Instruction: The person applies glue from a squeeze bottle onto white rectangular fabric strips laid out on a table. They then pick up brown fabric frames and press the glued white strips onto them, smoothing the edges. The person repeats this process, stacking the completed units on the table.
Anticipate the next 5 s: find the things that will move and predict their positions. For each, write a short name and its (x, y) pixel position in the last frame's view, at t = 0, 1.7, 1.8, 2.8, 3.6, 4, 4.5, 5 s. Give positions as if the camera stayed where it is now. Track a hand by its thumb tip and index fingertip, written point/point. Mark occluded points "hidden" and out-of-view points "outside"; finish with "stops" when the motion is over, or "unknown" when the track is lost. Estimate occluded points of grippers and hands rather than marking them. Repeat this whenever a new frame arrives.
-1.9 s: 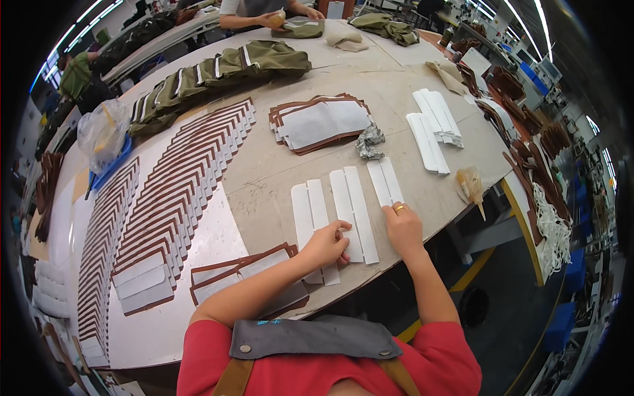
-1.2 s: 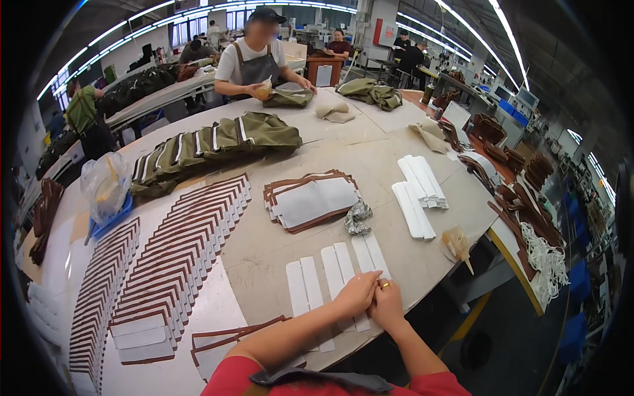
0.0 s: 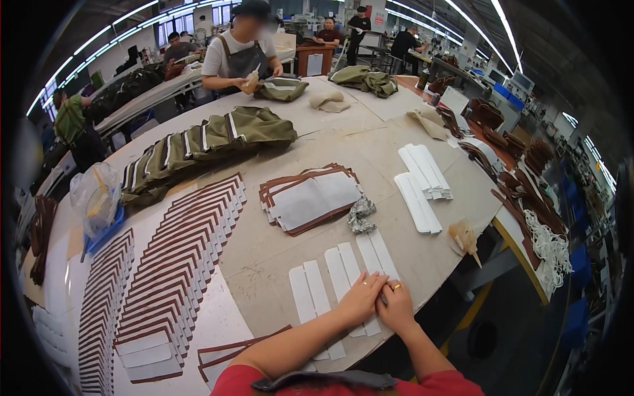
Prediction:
crumpled silver-grey lump: (363, 215) (399, 169) (402, 163) (386, 189) stops
left hand: (374, 296)/(386, 276) (383, 300)/(385, 286) (383, 300)/(384, 286) (384, 299)/(384, 287) (385, 299)/(385, 284) (390, 299)/(388, 285) stops
right hand: (377, 296)/(380, 285) (396, 187)/(394, 180) (401, 179)/(400, 172) (379, 236)/(380, 224) (381, 231)/(381, 223) (381, 251)/(378, 239) stops

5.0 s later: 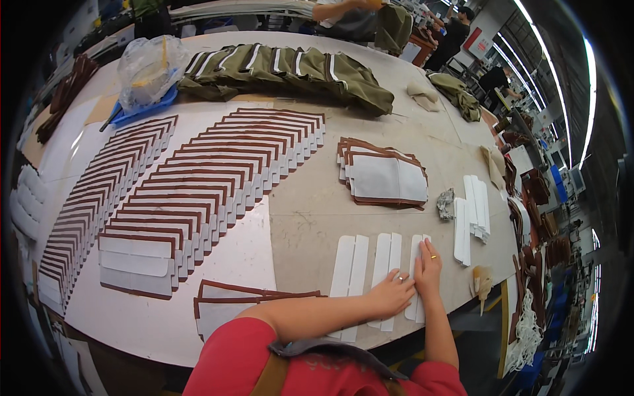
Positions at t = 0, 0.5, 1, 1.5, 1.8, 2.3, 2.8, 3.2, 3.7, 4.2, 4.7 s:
left hand: (407, 302)/(408, 291) (408, 302)/(408, 291) (407, 302)/(408, 290) (403, 301)/(406, 290) (403, 300)/(405, 290) (400, 300)/(406, 288) (398, 300)/(404, 289) (397, 301)/(403, 290) (394, 298)/(400, 290) stops
right hand: (418, 259)/(421, 244) (421, 260)/(421, 249) (421, 264)/(423, 252) (420, 265)/(422, 254) (416, 267)/(417, 256) (411, 271)/(417, 255) (410, 259)/(414, 244) (415, 258)/(420, 246) (411, 255)/(415, 244) (413, 253)/(417, 242) (405, 247)/(408, 235)

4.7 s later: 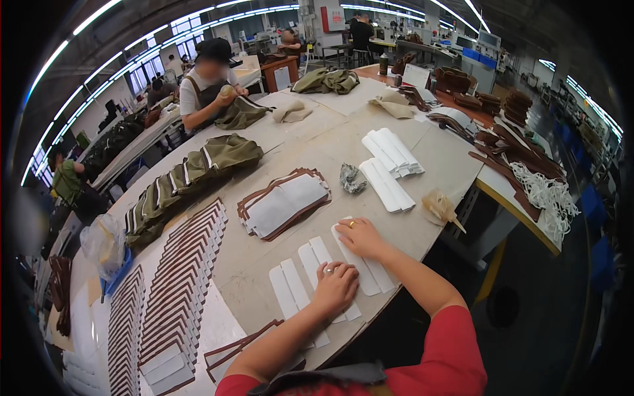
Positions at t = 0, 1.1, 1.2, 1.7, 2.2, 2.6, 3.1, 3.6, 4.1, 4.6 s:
translucent amber glue squeeze bottle: (440, 209) (440, 209) (440, 209) (440, 209) (434, 205) (434, 208) (344, 216) (293, 230) (296, 231) (315, 263)
left hand: (355, 283)/(355, 274) (357, 285)/(355, 274) (357, 285)/(355, 274) (355, 284)/(354, 274) (359, 280)/(357, 270) (318, 292)/(316, 280) (283, 295)/(282, 287) stops
right hand: (342, 240)/(338, 229) (374, 291)/(370, 285) (376, 300)/(373, 294) (414, 229)/(418, 225) (426, 205)/(442, 198) (443, 192)/(431, 195) (358, 211)/(347, 208) (292, 224)/(299, 223) (294, 224)/(300, 222) (310, 259)/(320, 250)

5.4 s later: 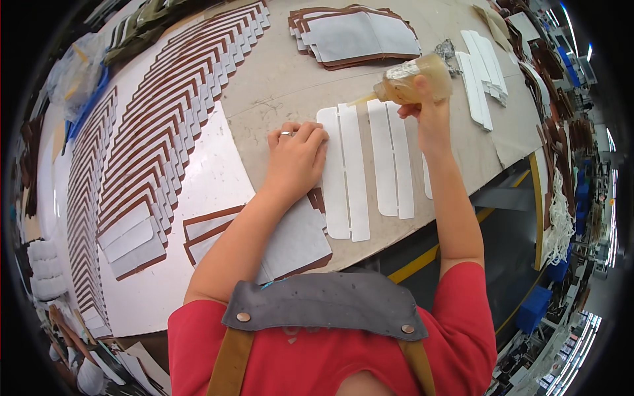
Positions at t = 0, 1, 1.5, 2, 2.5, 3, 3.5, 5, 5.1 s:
translucent amber glue squeeze bottle: (412, 82) (399, 188) (427, 190) (402, 85) (401, 87) (389, 94) (425, 81) (411, 183) (410, 186)
right hand: (420, 78)/(409, 78) (396, 199)/(402, 164) (412, 217)/(435, 150) (389, 94)/(412, 77) (373, 108)/(405, 71) (365, 117)/(397, 71) (419, 81)/(422, 75) (411, 178)/(414, 159) (418, 175)/(415, 160)

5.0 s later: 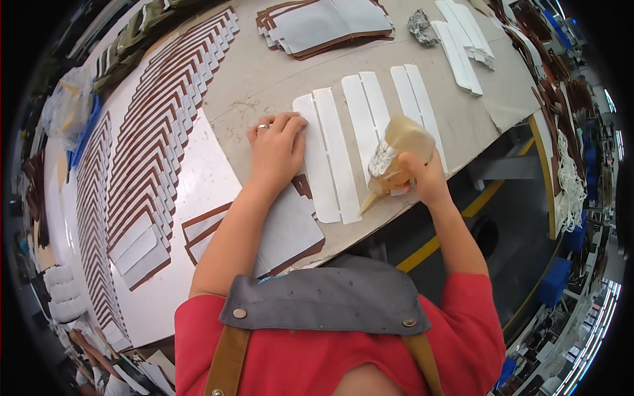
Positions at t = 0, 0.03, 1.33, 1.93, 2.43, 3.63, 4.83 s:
translucent amber glue squeeze bottle: (398, 158) (397, 161) (465, 97) (461, 106) (461, 106) (461, 106) (454, 103)
left hand: (300, 136)/(303, 127) (300, 136)/(304, 127) (302, 161)/(300, 148) (307, 161)/(300, 148) (307, 159)/(301, 147) (358, 152)/(358, 131) (356, 153)/(354, 131)
right hand: (397, 153)/(401, 135) (404, 149)/(402, 135) (458, 83)/(464, 84) (345, 104)/(326, 89) (352, 102)/(337, 93) (369, 91)/(357, 80) (450, 102)/(465, 104)

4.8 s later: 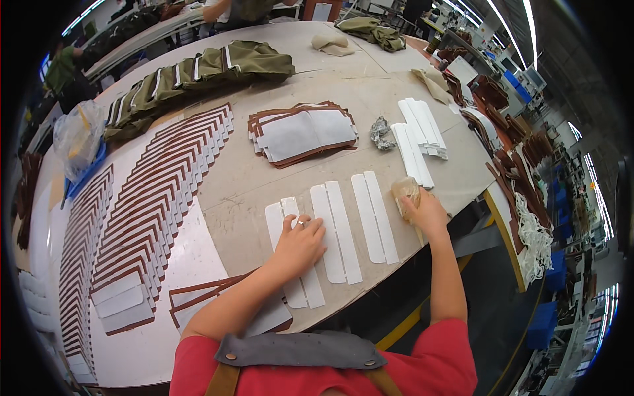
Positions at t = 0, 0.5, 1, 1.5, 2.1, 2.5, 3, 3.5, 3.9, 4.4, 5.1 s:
translucent amber glue squeeze bottle: (407, 198) (415, 181) (368, 160) (369, 169) (378, 223) (396, 187) (369, 157) (379, 199) (390, 262) (395, 181) (383, 169)
right hand: (403, 198)/(418, 197) (429, 175)/(408, 175) (372, 153)/(369, 154) (371, 162)/(370, 163) (378, 219)/(384, 208) (408, 182)/(396, 176) (370, 151)/(369, 152) (380, 195)/(383, 187) (375, 291)/(394, 230) (394, 187)/(409, 169) (384, 165)/(386, 163)

